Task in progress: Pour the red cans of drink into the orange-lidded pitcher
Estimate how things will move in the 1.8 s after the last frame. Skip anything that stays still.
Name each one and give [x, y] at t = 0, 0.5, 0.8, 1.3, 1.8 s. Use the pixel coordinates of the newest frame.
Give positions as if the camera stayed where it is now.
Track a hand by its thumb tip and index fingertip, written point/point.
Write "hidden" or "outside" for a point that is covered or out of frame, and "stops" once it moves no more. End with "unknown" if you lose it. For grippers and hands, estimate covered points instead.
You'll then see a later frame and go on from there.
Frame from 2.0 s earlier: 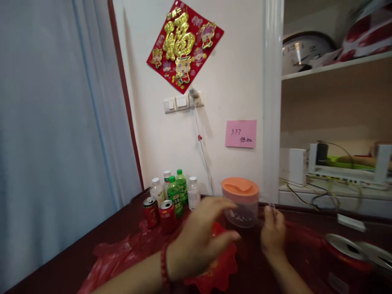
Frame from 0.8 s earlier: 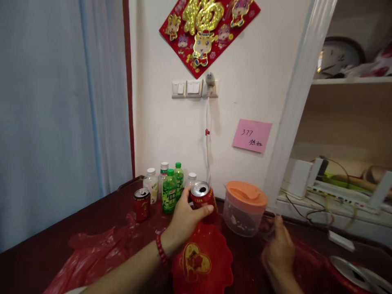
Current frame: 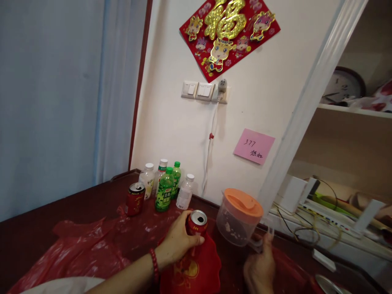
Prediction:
red can with silver top: [196, 227] [192, 229] [192, 229] [196, 231] [197, 235]
clear pitcher with orange lid: [239, 218] [241, 220] [245, 224] [253, 229] [247, 236]
left hand: [202, 240]/[199, 214] [198, 244]/[196, 216] [198, 245]/[195, 217] [202, 250]/[198, 221] [205, 257]/[198, 226]
right hand: [269, 234]/[256, 235] [271, 227]/[265, 238] [276, 225]/[275, 235] [286, 220]/[287, 226] [280, 221]/[280, 226]

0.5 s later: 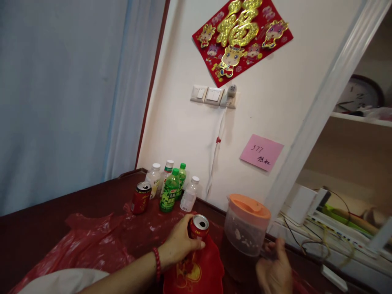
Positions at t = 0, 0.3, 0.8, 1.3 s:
clear pitcher with orange lid: [246, 226] [250, 230] [259, 236] [253, 242]
left hand: [202, 247]/[201, 219] [202, 247]/[199, 219] [205, 252]/[202, 223] [208, 261]/[202, 228]
right hand: [277, 236]/[271, 247] [283, 234]/[281, 245] [294, 230]/[294, 236] [288, 230]/[287, 235]

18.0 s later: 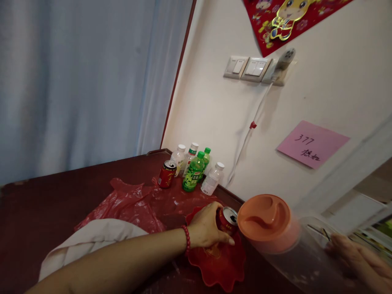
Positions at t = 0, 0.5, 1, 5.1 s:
red can with silver top: [227, 221] [227, 221] [224, 216] outside
left hand: [236, 248]/[224, 212] [236, 249]/[224, 212] [231, 236]/[224, 210] unknown

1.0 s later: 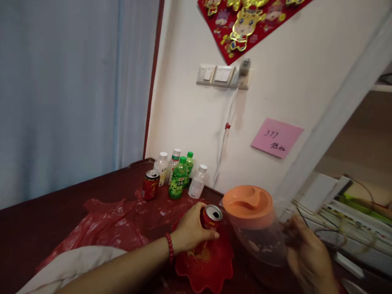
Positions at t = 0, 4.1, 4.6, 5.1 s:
red can with silver top: [211, 219] [327, 271] stops
red can with black rim: [150, 185] hidden [148, 184] [165, 180]
right hand: [292, 215]/[291, 223] [289, 226]/[277, 224] stops

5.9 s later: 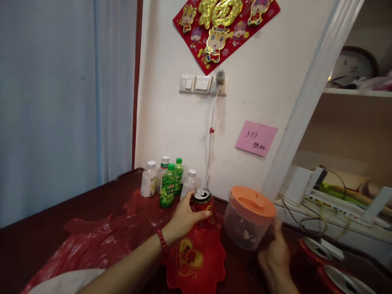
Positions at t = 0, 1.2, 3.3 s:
red can with black rim: [203, 207] [201, 219] [205, 231]
clear pitcher with orange lid: [248, 218] [251, 218] [248, 230]
left hand: [211, 214]/[203, 193] [208, 233]/[200, 209] [208, 254]/[203, 221]
right hand: [275, 219]/[266, 216] [283, 214]/[280, 221] [276, 212]/[279, 218]

